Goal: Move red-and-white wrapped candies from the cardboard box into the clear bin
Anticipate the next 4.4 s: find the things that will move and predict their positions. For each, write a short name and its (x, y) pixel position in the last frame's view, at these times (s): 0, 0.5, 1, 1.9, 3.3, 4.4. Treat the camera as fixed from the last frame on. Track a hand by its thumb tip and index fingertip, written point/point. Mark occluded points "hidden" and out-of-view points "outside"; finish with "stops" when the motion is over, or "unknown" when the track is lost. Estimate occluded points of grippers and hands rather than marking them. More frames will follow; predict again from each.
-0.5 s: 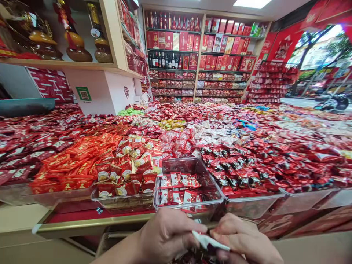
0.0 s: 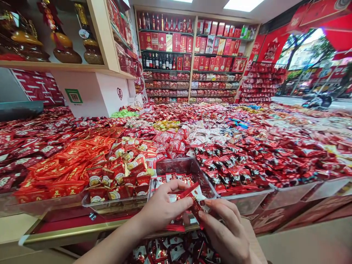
red-and-white wrapped candy: (195, 199) (195, 174) (187, 165) hidden hidden hidden
red-and-white wrapped candy: (177, 218) (175, 184) (171, 183) (166, 182) (170, 169) hidden
left hand: (197, 199)/(193, 195) (190, 178)/(188, 175) (180, 157)/(182, 164) (172, 180)/(176, 170) (170, 171)/(170, 164) (175, 179)/(178, 178)
right hand: (211, 222)/(201, 215) (206, 181)/(206, 172) (191, 163)/(189, 157) (196, 208)/(194, 207) (178, 176)/(173, 175) (183, 178)/(184, 177)

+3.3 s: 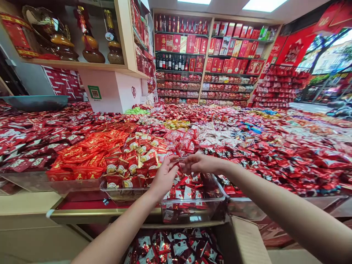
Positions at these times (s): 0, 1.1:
left hand: (180, 166)/(181, 159) (185, 174)/(188, 174)
right hand: (187, 171)/(182, 171) (190, 176)/(191, 175)

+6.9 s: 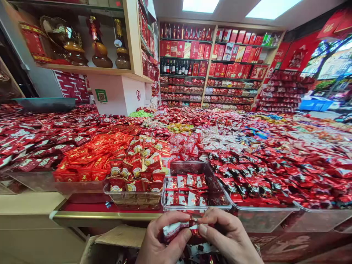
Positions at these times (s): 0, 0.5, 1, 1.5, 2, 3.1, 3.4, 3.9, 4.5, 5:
red-and-white wrapped candy: (195, 228) (201, 222) (174, 179) (172, 181) (171, 183) (172, 184) (172, 184) (172, 184) hidden hidden
red-and-white wrapped candy: (173, 230) (159, 223) (141, 206) (143, 207) (145, 213) (187, 229) (188, 221) (179, 178) (172, 181) hidden
red-and-white wrapped candy: hidden hidden hidden hidden hidden hidden (180, 241) (140, 212) (147, 220) (150, 196)
left hand: (191, 232)/(188, 222) (170, 222)/(168, 211) (151, 201)/(149, 198) (153, 203)/(152, 201) (155, 208)/(159, 203) (187, 213)/(196, 222) (187, 215)/(194, 219) (150, 208)/(150, 204) (153, 222)/(158, 211) (153, 197)/(149, 191)
right hand: (201, 228)/(202, 231) (205, 209)/(205, 214) (177, 181)/(177, 179) (175, 185)/(178, 178) (175, 179)/(175, 178) (207, 237)/(201, 234) (197, 218)/(197, 214) (183, 178)/(185, 177) (174, 184)/(177, 184) (166, 183)/(170, 182)

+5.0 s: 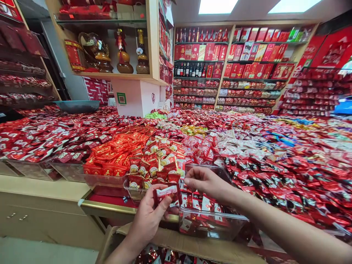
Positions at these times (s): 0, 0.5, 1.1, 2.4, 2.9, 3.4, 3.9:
red-and-white wrapped candy: (167, 194) (197, 178) (205, 177) (198, 184) (190, 183) (187, 185) (195, 185)
left hand: (170, 196)/(166, 190) (192, 177)/(194, 175) (205, 186)/(199, 173) (153, 208)/(155, 201) (142, 215)/(144, 207) (143, 215)/(145, 210) (144, 215)/(147, 210)
right hand: (183, 183)/(186, 183) (204, 183)/(206, 180) (211, 177)/(210, 172) (205, 180)/(203, 181) (196, 192)/(196, 184) (191, 192)/(192, 187) (214, 209)/(211, 206)

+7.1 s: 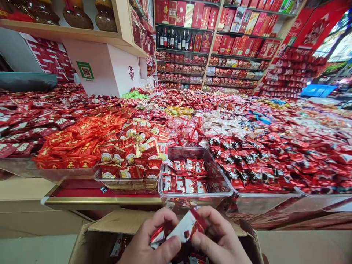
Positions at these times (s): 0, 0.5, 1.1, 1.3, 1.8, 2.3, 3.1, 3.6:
red-and-white wrapped candy: (187, 228) (184, 213) (180, 175) (179, 171) (180, 184) (180, 185) (179, 185) hidden
red-and-white wrapped candy: (158, 237) (160, 231) (137, 206) (138, 205) (140, 205) (139, 205) (140, 204) (156, 201)
left hand: (181, 237)/(176, 236) (183, 227)/(178, 231) (150, 196)/(148, 192) (152, 196)/(150, 193) (154, 198)/(153, 195) (155, 198)/(154, 195) (154, 196)/(154, 193) (141, 182)/(153, 171)
right hand: (193, 236)/(192, 220) (189, 238)/(184, 232) (186, 182)/(184, 179) (187, 182)/(183, 179) (187, 191)/(183, 184) (189, 190)/(184, 184) (194, 190)/(192, 192) (160, 207)/(166, 203)

